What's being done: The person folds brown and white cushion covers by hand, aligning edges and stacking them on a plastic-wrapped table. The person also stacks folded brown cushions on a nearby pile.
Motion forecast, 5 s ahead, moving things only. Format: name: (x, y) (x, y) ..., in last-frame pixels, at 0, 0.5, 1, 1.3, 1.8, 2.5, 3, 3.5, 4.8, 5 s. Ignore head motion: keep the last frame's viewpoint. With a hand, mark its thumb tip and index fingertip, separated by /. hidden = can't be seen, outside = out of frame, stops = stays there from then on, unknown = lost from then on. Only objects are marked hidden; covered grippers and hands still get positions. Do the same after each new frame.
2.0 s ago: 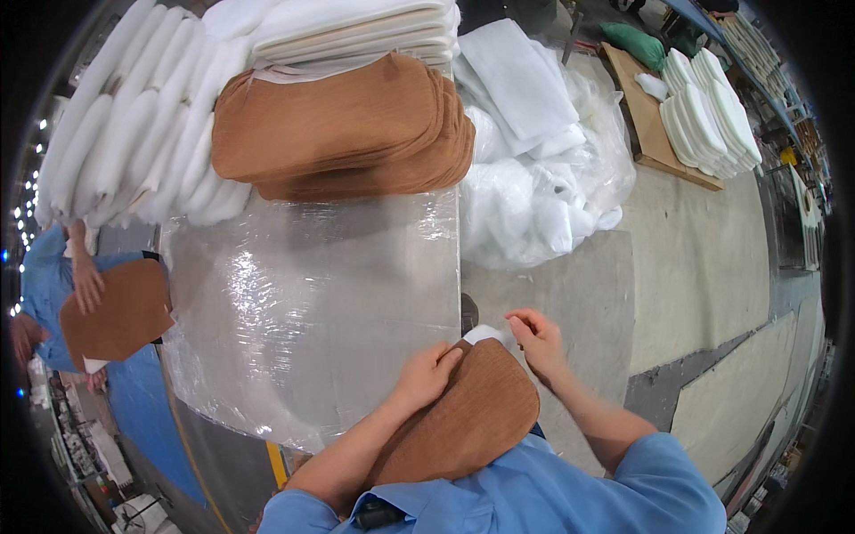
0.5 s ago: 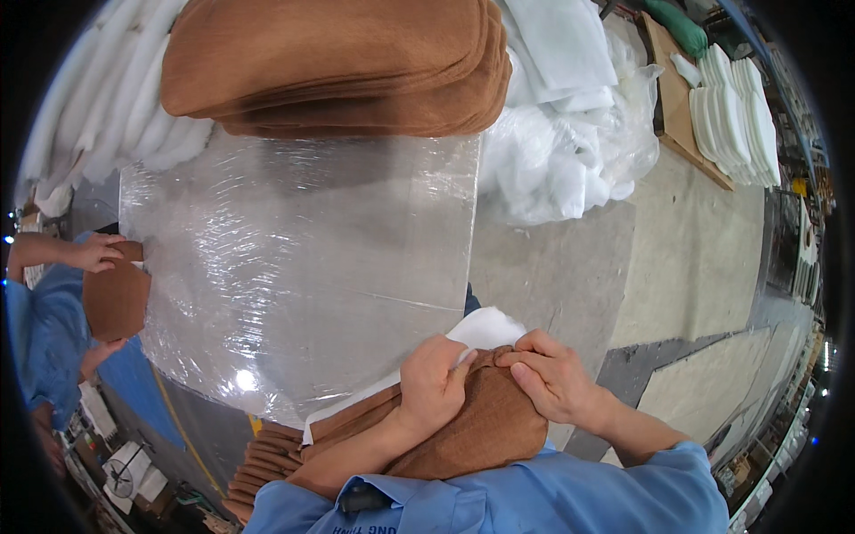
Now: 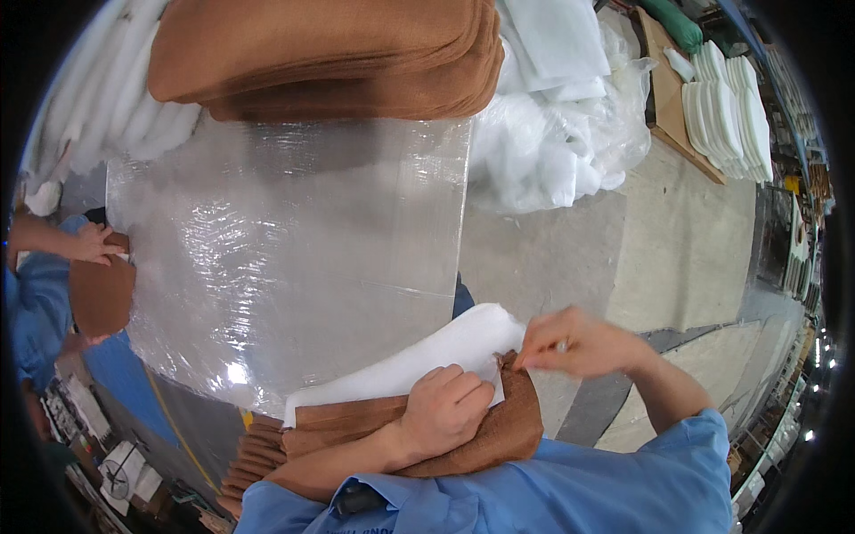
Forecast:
brown cushion with white padding: (421, 421) (424, 423) (446, 406) (444, 399) (441, 392) (429, 389) (433, 386) (438, 393) (450, 404) (452, 397)
left hand: (484, 400)/(484, 396) (474, 394)/(481, 384) (460, 327)/(455, 328) (454, 310)/(445, 315) (441, 307)/(445, 316) (445, 306)/(439, 312) (466, 299)/(456, 305) (472, 308)/(460, 311) (488, 315)/(481, 314) (496, 312)/(481, 317)
right hand: (530, 362)/(515, 362) (507, 345)/(504, 342) (489, 323)/(491, 319) (479, 312)/(482, 314) (490, 287)/(490, 293) (468, 316)/(448, 322) (464, 324)/(447, 329) (495, 318)/(490, 320) (509, 325)/(513, 324) (510, 318)/(512, 319)

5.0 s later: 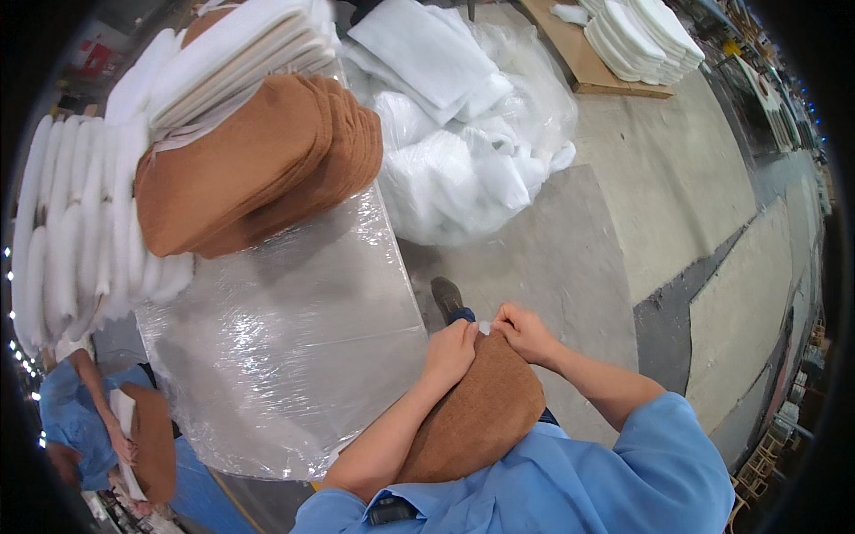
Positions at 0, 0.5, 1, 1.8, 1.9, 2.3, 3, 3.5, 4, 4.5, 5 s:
brown cushion with white padding: (468, 414) (468, 413) (474, 412) (468, 417) (467, 415) (467, 419) (440, 395) (472, 397) (462, 400) (450, 367) (458, 364)
left hand: (474, 325)/(468, 335) (474, 326)/(466, 342) (476, 323)/(468, 339) (474, 329)/(463, 342) (469, 332)/(457, 347) (467, 333)/(456, 349) (458, 306)/(460, 318) (473, 304)/(466, 316) (454, 312)/(450, 314) (393, 346)/(391, 352) (388, 348)/(388, 354)
right hand: (491, 325)/(495, 325) (490, 325)/(490, 332) (484, 325)/(489, 330) (479, 334)/(470, 346) (477, 331)/(467, 345) (469, 337)/(465, 349) (486, 327)/(457, 329) (492, 342)/(469, 349) (484, 322)/(468, 329) (476, 292)/(464, 294) (460, 301)/(454, 302)

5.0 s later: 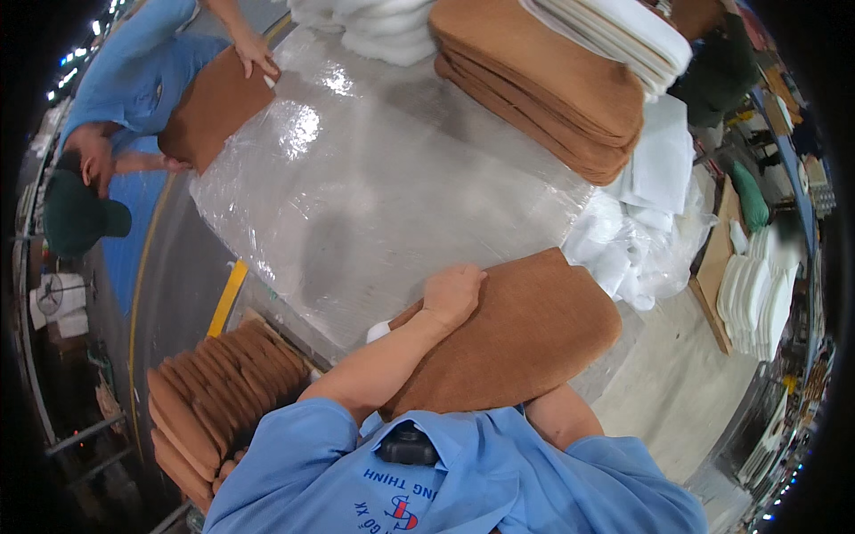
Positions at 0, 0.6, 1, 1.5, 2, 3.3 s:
brown cushion with white padding: (497, 336) (500, 327) (476, 312) (474, 245) (436, 312) (429, 323)
left hand: (483, 275)/(473, 278) (372, 295)/(374, 291) (432, 339)/(429, 307) (432, 176)/(436, 180) (463, 271)/(447, 269) (544, 300)/(533, 292)
right hand: (539, 302)/(527, 298) (607, 326)/(618, 305) (518, 349)/(506, 312) (473, 330)/(491, 287) (502, 321)/(504, 317) (514, 330)/(492, 312)

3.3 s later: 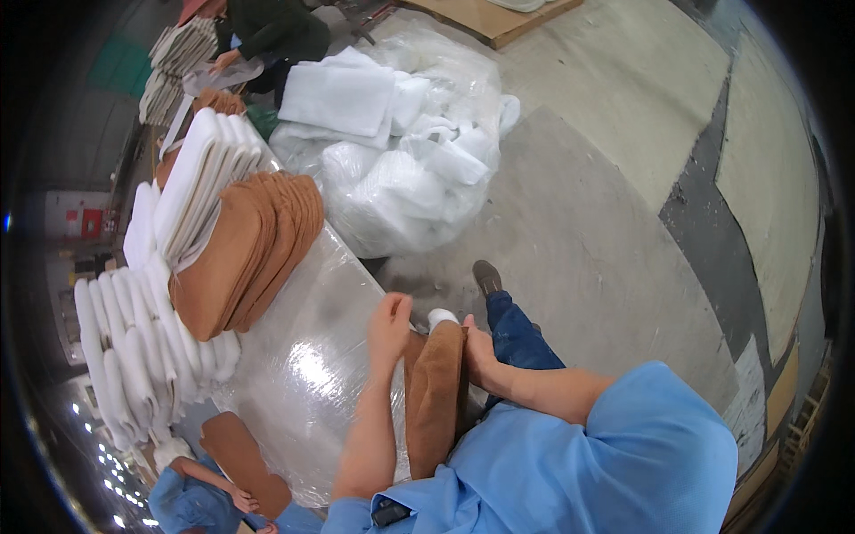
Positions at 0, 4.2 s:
brown cushion with white padding: (433, 398) (500, 350)
left hand: (418, 303)/(415, 307) (503, 287)/(503, 296)

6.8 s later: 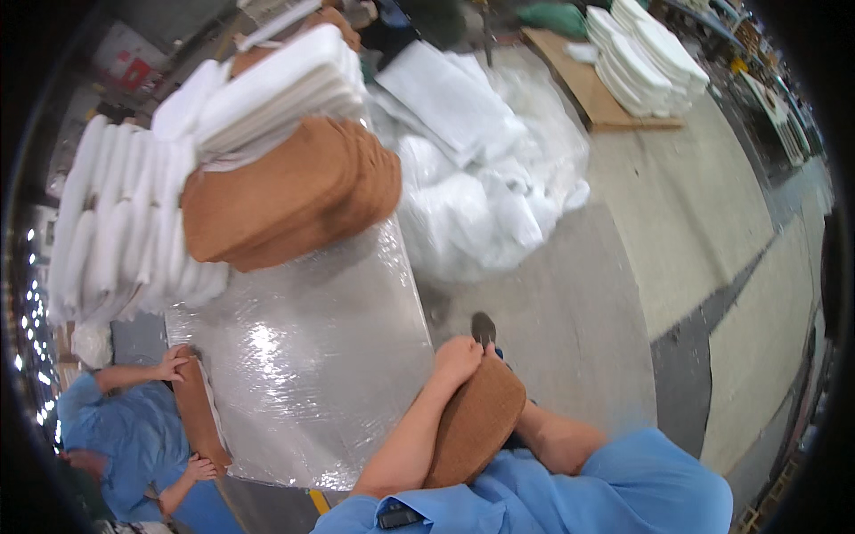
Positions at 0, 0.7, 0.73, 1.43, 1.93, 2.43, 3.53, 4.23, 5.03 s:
brown cushion with white padding: (470, 425) (489, 427) (492, 436) (437, 432) (443, 434) (466, 433) (449, 411) (444, 404) (447, 426)
left hand: (480, 345)/(474, 352) (502, 377)/(498, 376) (506, 374)/(503, 377) (427, 387)/(427, 386) (427, 376)/(423, 379) (439, 372)/(432, 387) (395, 418)/(401, 420) (375, 415)/(384, 417) (382, 459)/(391, 461)

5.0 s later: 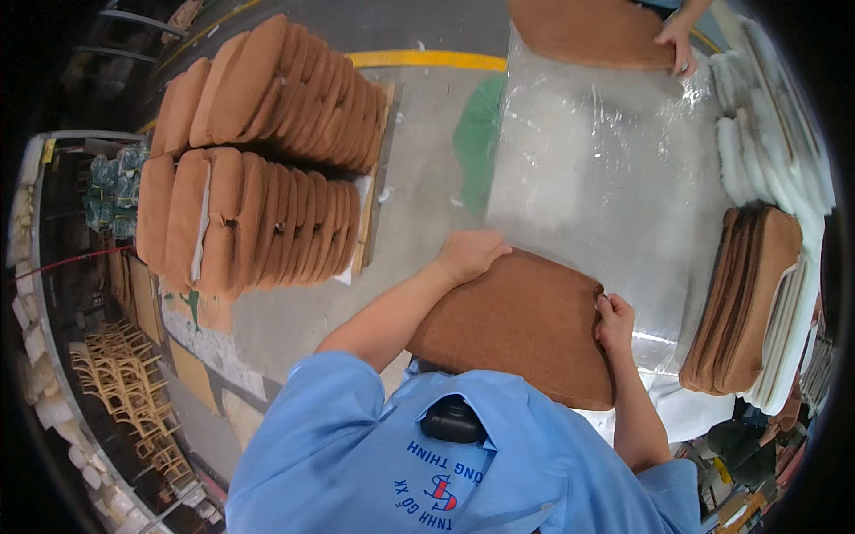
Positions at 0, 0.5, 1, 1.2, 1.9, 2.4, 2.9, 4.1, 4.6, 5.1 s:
brown cushion with white padding: (514, 327) (511, 324) (511, 321) (512, 317) (628, 238) (564, 333) (528, 335) (523, 336) (519, 330) (519, 331)
left hand: (505, 241)/(491, 239) (412, 285)/(426, 303) (445, 252)/(446, 274) (441, 240)/(455, 258) (590, 324)/(591, 237) (577, 362)/(608, 314) (498, 298)/(496, 276) (536, 268)/(516, 265) (450, 229)/(439, 232) (430, 291)/(415, 309)
right hand: (600, 295)/(597, 300) (614, 337)/(609, 339) (606, 319)/(598, 331) (615, 323)/(606, 330) (610, 303)/(588, 276) (662, 371)/(656, 351) (611, 329)/(611, 333) (614, 287)/(610, 297) (651, 335)/(653, 327) (623, 357)/(606, 364)

